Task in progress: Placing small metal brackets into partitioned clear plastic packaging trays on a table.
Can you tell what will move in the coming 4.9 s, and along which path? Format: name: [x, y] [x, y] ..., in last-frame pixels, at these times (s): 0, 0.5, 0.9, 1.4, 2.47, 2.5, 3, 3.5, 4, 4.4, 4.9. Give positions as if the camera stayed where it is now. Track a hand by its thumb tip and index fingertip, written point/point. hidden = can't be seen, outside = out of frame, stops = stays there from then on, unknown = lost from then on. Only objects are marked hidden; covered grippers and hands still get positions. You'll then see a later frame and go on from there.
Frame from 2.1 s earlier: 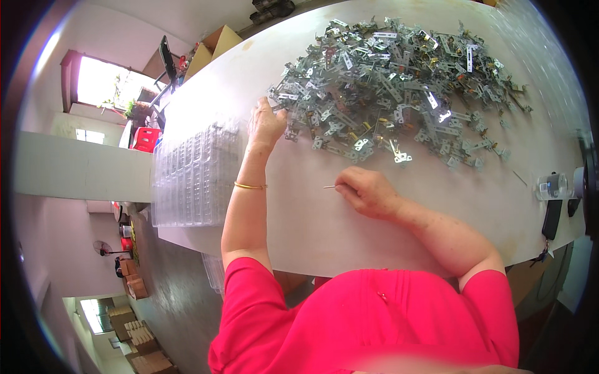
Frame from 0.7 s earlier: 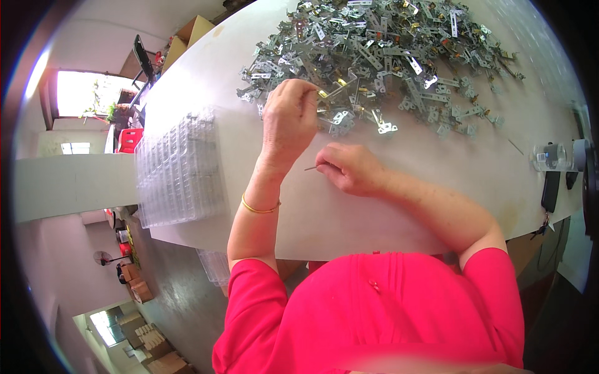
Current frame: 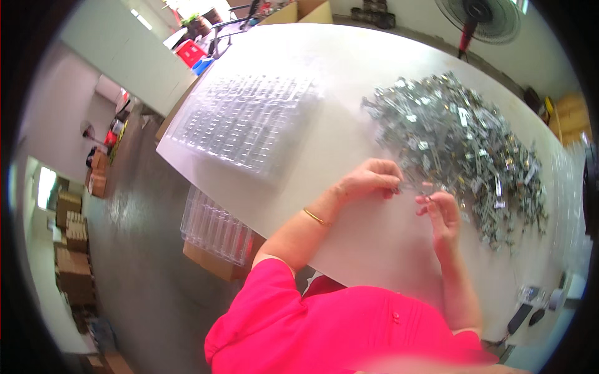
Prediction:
thin metal pin tool: [426, 196] [427, 169] [427, 171] hidden [410, 175] [409, 174] [409, 181] [413, 185] stops
small silver metal bracket: [410, 187] [411, 174] [409, 176] [415, 181] [403, 169] [403, 168] [406, 180] [412, 199] [408, 177] [409, 180] [410, 190]
left hand: [397, 178]/[398, 181] [394, 174]/[396, 175] [392, 161]/[401, 155] [407, 190]/[412, 174] [397, 163]/[400, 176] [397, 162]/[400, 175] [402, 182]/[398, 187] [409, 199]/[405, 201] [399, 167]/[402, 181] [402, 172]/[404, 186] [406, 184]/[402, 192]
right hand: [429, 204]/[428, 200] [432, 179]/[428, 175] [433, 176]/[428, 174] [421, 177]/[417, 176] [414, 182]/[415, 181] [414, 182]/[416, 180] [411, 189]/[413, 181] [426, 192]/[427, 191] [419, 198]/[418, 200] [419, 198]/[417, 201] [424, 196]/[417, 195]

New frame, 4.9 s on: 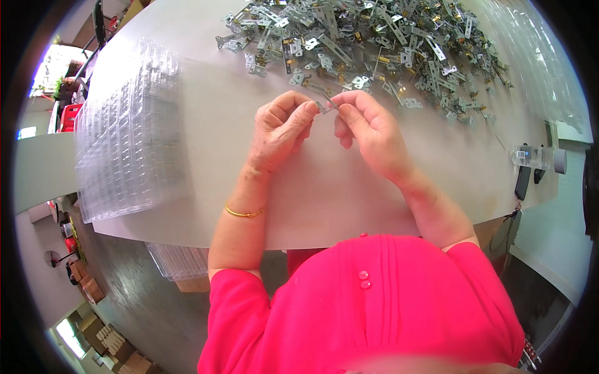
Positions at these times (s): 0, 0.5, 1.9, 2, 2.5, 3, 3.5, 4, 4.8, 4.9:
thin metal pin tool: [329, 100] [335, 119] [370, 98] [362, 94] [308, 75] [300, 77] hidden hidden [311, 75] [310, 77]
small silver metal bracket: [322, 107] [335, 130] [328, 86] [327, 81] [288, 79] [294, 79] [298, 79] [307, 90] [290, 82] [288, 81]
left hand: [313, 102]/[314, 114] [329, 120]/[326, 131] [316, 95]/[333, 76] [313, 89]/[333, 70] [286, 85]/[299, 98] [283, 84]/[293, 99] [287, 85]/[297, 97] [310, 96]/[315, 102] unknown
right hand: [344, 105]/[335, 107] [339, 108]/[336, 116] [377, 83]/[365, 81] [373, 89]/[361, 88] [317, 84]/[313, 86] [309, 78]/[311, 80] [312, 82]/[312, 68] [315, 83]/[317, 82] [317, 75]/[322, 81] [316, 76]/[321, 83]

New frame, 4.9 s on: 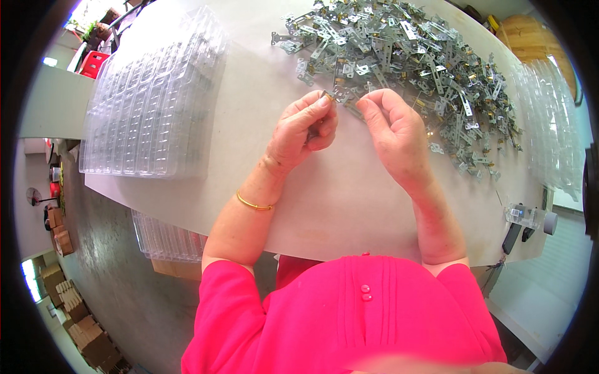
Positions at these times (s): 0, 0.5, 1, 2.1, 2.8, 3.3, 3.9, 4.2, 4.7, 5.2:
thin metal pin tool: [357, 100] [352, 103] [356, 105] [363, 99] [362, 94] [353, 108] [359, 98] [364, 100] [374, 103] hidden
small silver metal bracket: [334, 97] [341, 101] [348, 109] [359, 113] [349, 99] [345, 108] [343, 95] [362, 120] [369, 111] [243, 73]
left hand: [323, 96]/[328, 112] [330, 103]/[333, 119] [341, 114]/[343, 126] [347, 126]/[360, 108] [348, 118]/[354, 107] [348, 121]/[349, 104] [341, 112]/[348, 103] [350, 133]/[363, 129] [361, 125]/[355, 110] [235, 77]/[228, 65]
right hand: [363, 102]/[364, 109] [363, 104]/[365, 110] [371, 103]/[357, 108] [373, 94]/[370, 101] [373, 97]/[372, 100] [367, 109]/[367, 111] [370, 110]/[373, 113] [371, 96]/[371, 95] [385, 93]/[383, 92] [330, 128]/[327, 127]

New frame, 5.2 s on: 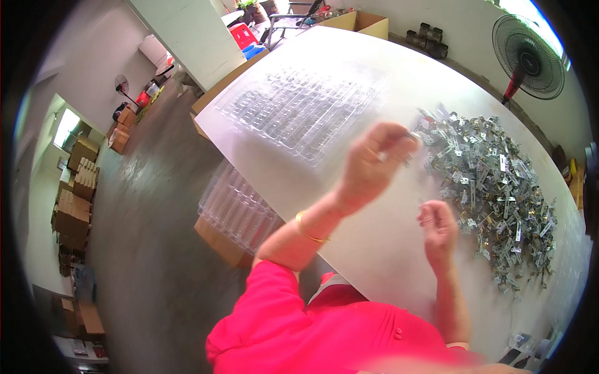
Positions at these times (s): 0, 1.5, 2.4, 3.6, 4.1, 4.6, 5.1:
thin metal pin tool: hidden [385, 231] [368, 233] hidden hidden [371, 229] [425, 209]
small silver metal bracket: [412, 145] [234, 98] hidden hidden hidden hidden hidden
small silver metal bracket: [491, 245] [491, 245] [491, 245] hidden [501, 248] [480, 175] [448, 153]
left hand: [407, 144]/[406, 134] [231, 99]/[225, 99] [415, 160]/[422, 161] [472, 253]/[479, 251] [487, 231]/[488, 232] [456, 150]/[455, 158] [425, 147]/[419, 151]
right hand: [429, 208]/[427, 207] [389, 235]/[391, 231] [376, 240]/[379, 237] [354, 231]/[345, 224] [369, 238]/[365, 234] [373, 234]/[374, 232] [469, 191]/[468, 192]

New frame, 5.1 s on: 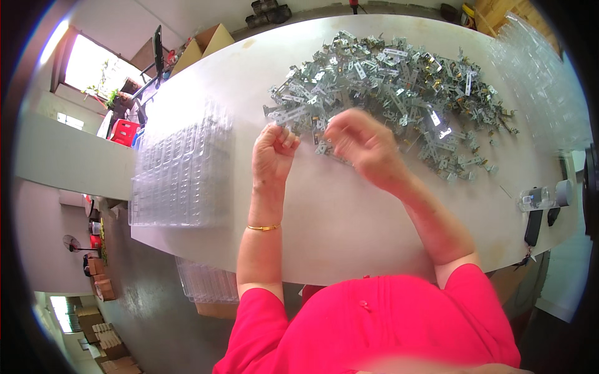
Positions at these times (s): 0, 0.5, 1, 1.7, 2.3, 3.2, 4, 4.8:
thin metal pin tool: [307, 183] [337, 118] [333, 132] [340, 128] [334, 130] [338, 138] [341, 132] hidden
small silver metal bracket: [291, 116] [324, 128] [331, 148] [323, 143] [332, 142] [320, 145] [334, 141] [336, 142]
left hand: [276, 125]/[273, 134] [309, 135]/[310, 139] [337, 150]/[331, 135] [313, 133]/[337, 137] [326, 139]/[339, 143] [306, 138]/[331, 141] [323, 140]/[341, 144] [328, 140]/[342, 150]
right hand: [329, 135]/[331, 136] [346, 120]/[349, 123] [344, 136]/[350, 136] [349, 128]/[351, 129] [348, 134]/[348, 129] [349, 134]/[352, 135] [352, 130]/[351, 131] [348, 141]/[352, 140]

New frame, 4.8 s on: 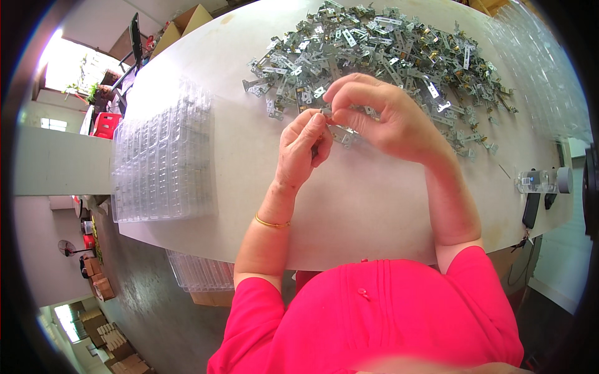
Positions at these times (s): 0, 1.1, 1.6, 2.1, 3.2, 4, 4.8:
thin metal pin tool: hidden [321, 99] [322, 102] [324, 104] [332, 86] [327, 101] [329, 114]
small silver metal bracket: [325, 114] [318, 114] [320, 126] [317, 128] [342, 136] [317, 129] [331, 131]
left hand: [315, 112]/[331, 123] [309, 114]/[323, 100] [310, 114]/[320, 105] [311, 112]/[318, 106] [339, 127]/[343, 123] [306, 114]/[321, 110] [343, 133]/[337, 127]
right hand: [338, 113]/[342, 112] [336, 103]/[337, 107] [337, 107]/[342, 108] [337, 109]/[346, 109] [340, 91]/[344, 86] [341, 103]/[343, 104] [345, 118]/[344, 116]

